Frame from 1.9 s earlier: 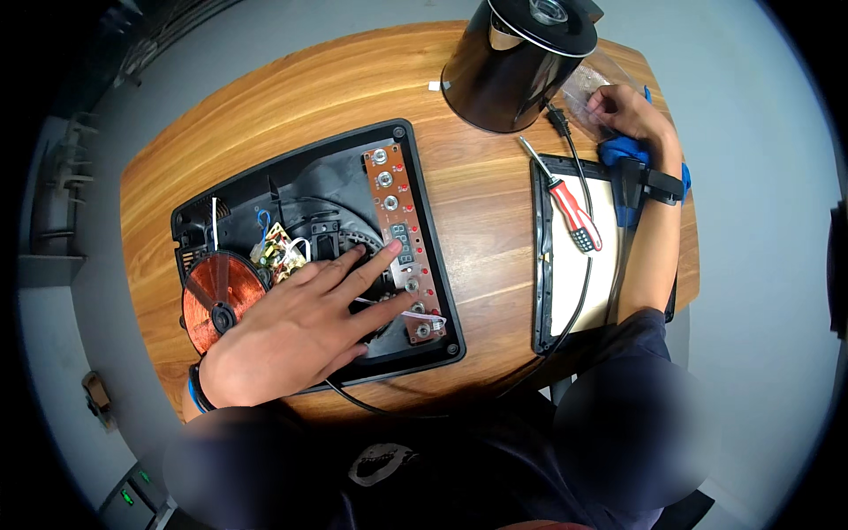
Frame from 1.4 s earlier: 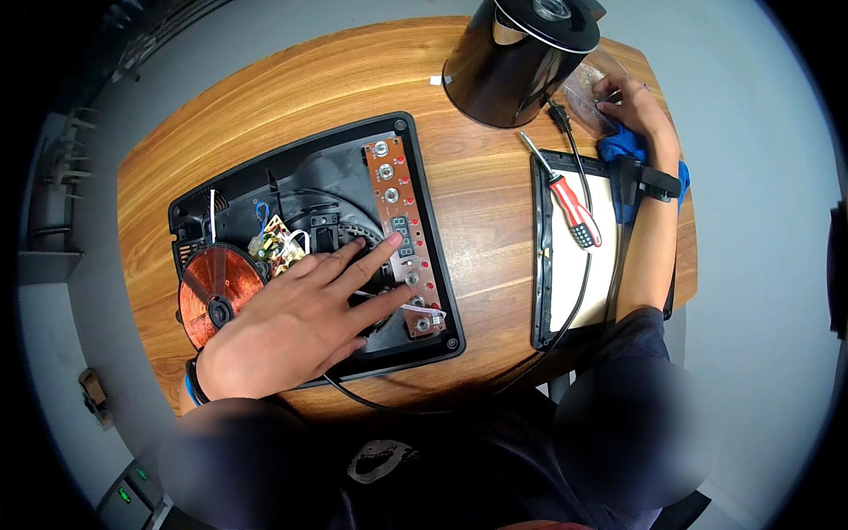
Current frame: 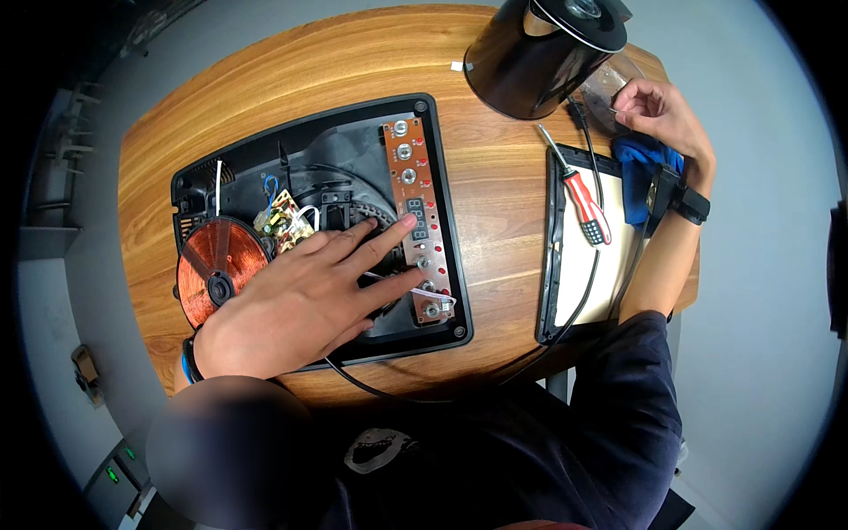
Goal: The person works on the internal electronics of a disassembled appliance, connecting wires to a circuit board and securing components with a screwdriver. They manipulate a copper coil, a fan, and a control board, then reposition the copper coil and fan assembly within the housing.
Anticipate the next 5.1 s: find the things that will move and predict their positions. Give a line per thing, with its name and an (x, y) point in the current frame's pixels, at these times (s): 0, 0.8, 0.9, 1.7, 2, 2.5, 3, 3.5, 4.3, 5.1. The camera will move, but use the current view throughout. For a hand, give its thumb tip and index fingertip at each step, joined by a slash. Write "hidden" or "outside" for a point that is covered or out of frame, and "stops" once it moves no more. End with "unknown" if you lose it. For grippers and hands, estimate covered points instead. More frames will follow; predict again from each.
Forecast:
orange control board with digit display: (417, 220) (420, 219) (420, 220) (393, 169) (388, 173) (385, 180) (386, 174) (387, 176) (386, 170) (384, 167)
small metal screw: (613, 110) (578, 158) (575, 159) (461, 234) (446, 248) (443, 249) hidden hidden hidden hidden
left hand: (365, 326)/(419, 273) (396, 365)/(420, 272) (395, 365)/(420, 272) (365, 287)/(402, 202) (359, 298)/(410, 230) (359, 291)/(408, 245) (362, 303)/(407, 254) (352, 307)/(405, 255) (359, 295)/(412, 246) (367, 291)/(405, 251)
right hand: (622, 118)/(617, 109) (593, 158)/(586, 150) (591, 161)/(583, 152) (475, 235)/(467, 222) (455, 251)/(450, 237) (455, 251)/(450, 236) (588, 132)/(587, 124) (607, 99)/(611, 86) (619, 95)/(620, 92) (464, 242)/(453, 228)

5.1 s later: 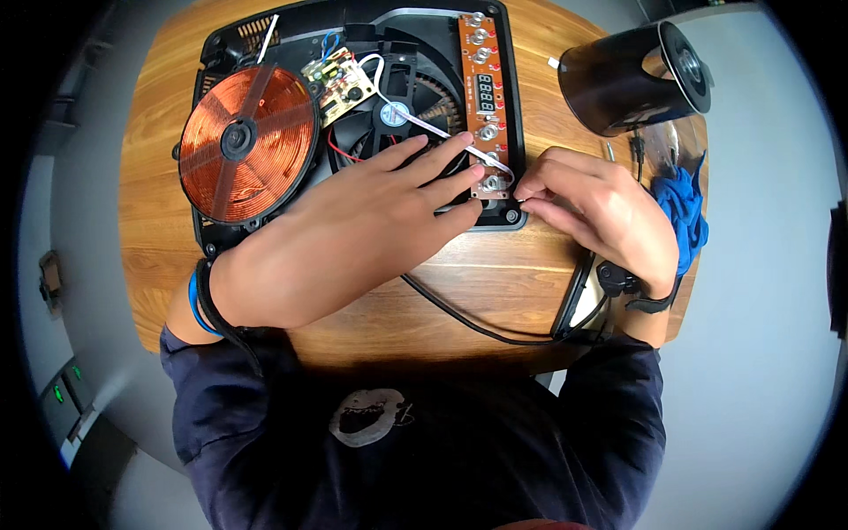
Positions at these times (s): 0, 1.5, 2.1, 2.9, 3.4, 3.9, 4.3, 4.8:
red and white flag-pattern screwdriver: (611, 151) (611, 151) (611, 151) (622, 221) (621, 209) (577, 208) (569, 203) (561, 202)
small metal screw: (519, 203) (494, 229) (489, 230) (478, 212) (471, 194) (445, 166) stops
left hand: (409, 227)/(468, 197) (466, 234)/(472, 216) (465, 238)/(472, 215) (463, 219)/(475, 200) (461, 204)/(467, 179) (423, 168)/(431, 148) (425, 177)/(428, 154) (429, 178)/(432, 158)
right hand: (533, 209)/(531, 190) (504, 239)/(515, 216) (507, 232)/(514, 217) (602, 195)/(624, 189) (617, 214)/(629, 196) (590, 235)/(580, 191) (571, 226)/(570, 184) (559, 226)/(560, 184)

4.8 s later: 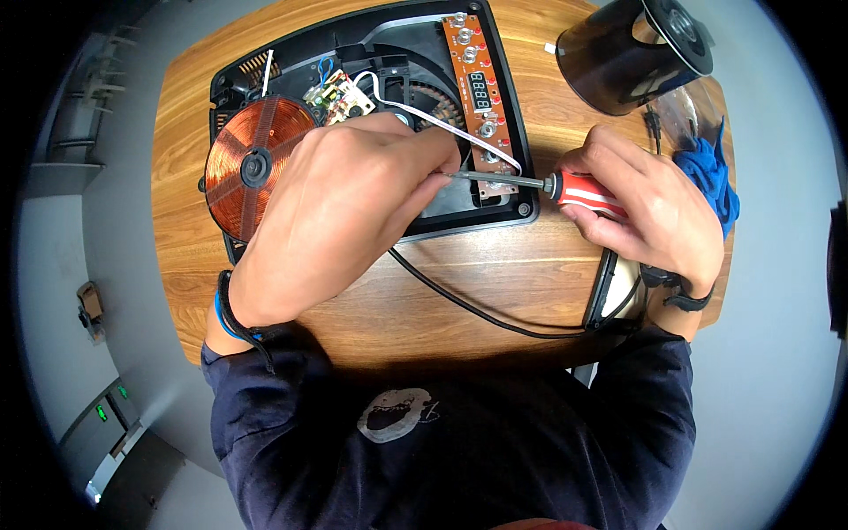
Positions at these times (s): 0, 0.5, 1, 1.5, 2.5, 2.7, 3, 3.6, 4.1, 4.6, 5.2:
red and white flag-pattern screwdriver: (568, 188) (564, 181) (562, 181) (608, 180) (620, 197) (617, 194) (613, 193) (601, 192) (550, 190) (556, 173) (565, 181)
small metal screw: (449, 174) (444, 170) (443, 170) (474, 175) (520, 185) (519, 185) (518, 186) (514, 189) (497, 199) stops
left hand: (433, 181)/(433, 162) (430, 178)/(431, 158) (432, 180)/(441, 150) (445, 204)/(456, 162) (455, 246)/(477, 194) (454, 243)/(476, 192) (454, 243)/(476, 193) (456, 242)/(474, 194) (456, 240)/(476, 191) (449, 239)/(471, 191) (445, 243)/(473, 191)
right hand: (574, 213)/(570, 170) (567, 206)/(560, 161) (570, 203)/(562, 160) (614, 202)/(614, 163) (630, 208)/(629, 179) (630, 208)/(627, 177) (628, 208)/(625, 174) (637, 194)/(619, 168) (605, 201)/(596, 178) (604, 189)/(588, 122) (613, 188)/(596, 138)

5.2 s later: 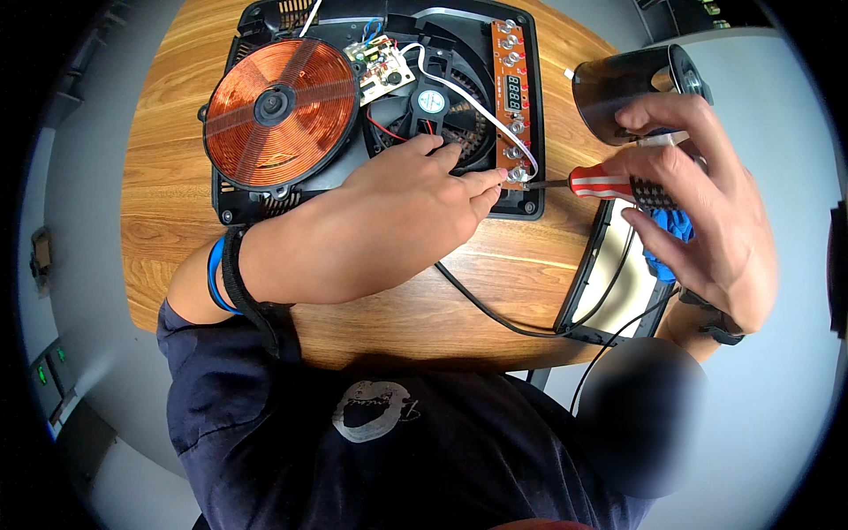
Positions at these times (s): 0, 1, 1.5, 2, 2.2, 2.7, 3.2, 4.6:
red and white flag-pattern screwdriver: (602, 183) (606, 173) (611, 172) (611, 185) (609, 187) (604, 185) (608, 185) (585, 169)
left hand: (447, 226)/(483, 182) (446, 224)/(481, 179) (448, 224)/(482, 182) (447, 227)/(480, 181) (448, 226)/(480, 180) (447, 228)/(480, 182) (448, 228)/(479, 182) (456, 246)/(493, 192)
right hand: (626, 199)/(626, 156) (616, 204)/(630, 123) (617, 199)/(634, 125) (625, 207)/(638, 143) (636, 220)/(631, 155) (633, 214)/(626, 162) (626, 215)/(633, 157) (597, 206)/(591, 186)

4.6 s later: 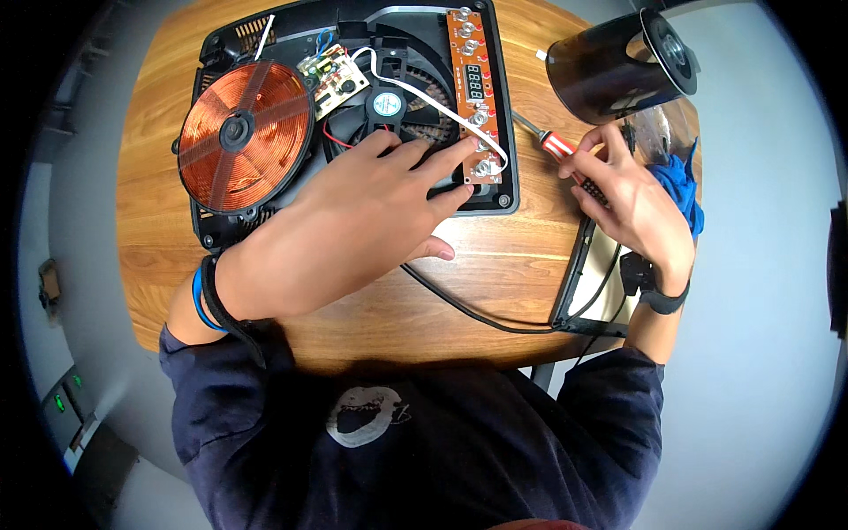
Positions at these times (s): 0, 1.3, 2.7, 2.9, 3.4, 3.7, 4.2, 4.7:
left hand: (432, 246)/(465, 187) (406, 240)/(439, 189) (407, 233)/(428, 186) (408, 233)/(426, 187) stops
right hand: (582, 191)/(573, 170) (654, 137)/(657, 125) (652, 126)/(649, 125) (650, 128)/(648, 123) (647, 132)/(647, 123) (646, 132)/(647, 127) (649, 131)/(652, 133) (654, 131)/(656, 135)

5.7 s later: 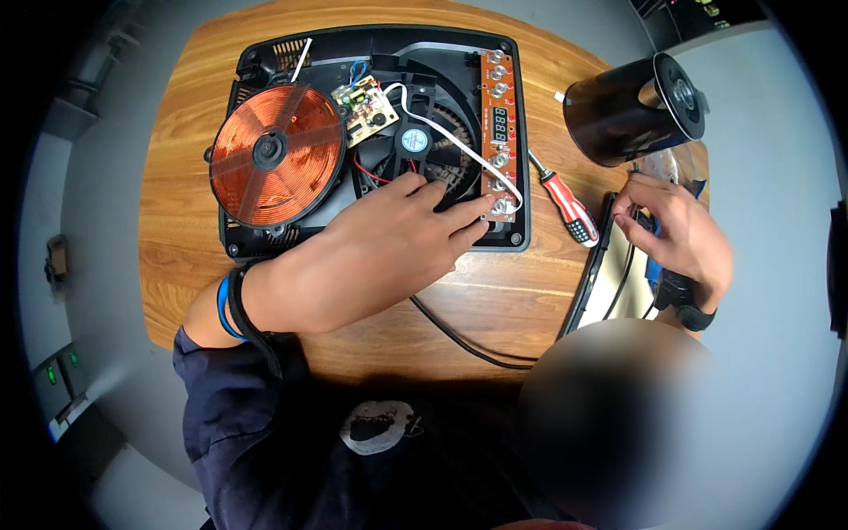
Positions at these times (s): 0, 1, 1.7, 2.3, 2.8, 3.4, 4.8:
orange control board with digit display: (500, 132) (506, 132) (510, 132) (509, 131) (511, 130) (508, 132) (476, 231)
black cooker housing with copper coil and fan: (382, 140) (382, 140) (382, 140) (382, 140) (382, 140) (382, 140) (362, 203)
small metal screw: (613, 216) (501, 56) (503, 57) (497, 56) (507, 51) (504, 49) (543, 146)
left hand: (436, 255)/(468, 217) (432, 266)/(459, 224) (440, 272)/(467, 227) (442, 269)/(467, 226) (441, 267)/(467, 224) (441, 267)/(467, 224) (495, 170)/(516, 134)
right hand: (625, 224)/(626, 213) (503, 55)/(510, 50) (504, 59)/(516, 53) (507, 54)/(518, 51) (510, 52)/(519, 48) (506, 46)/(514, 43) (550, 154)/(547, 131)

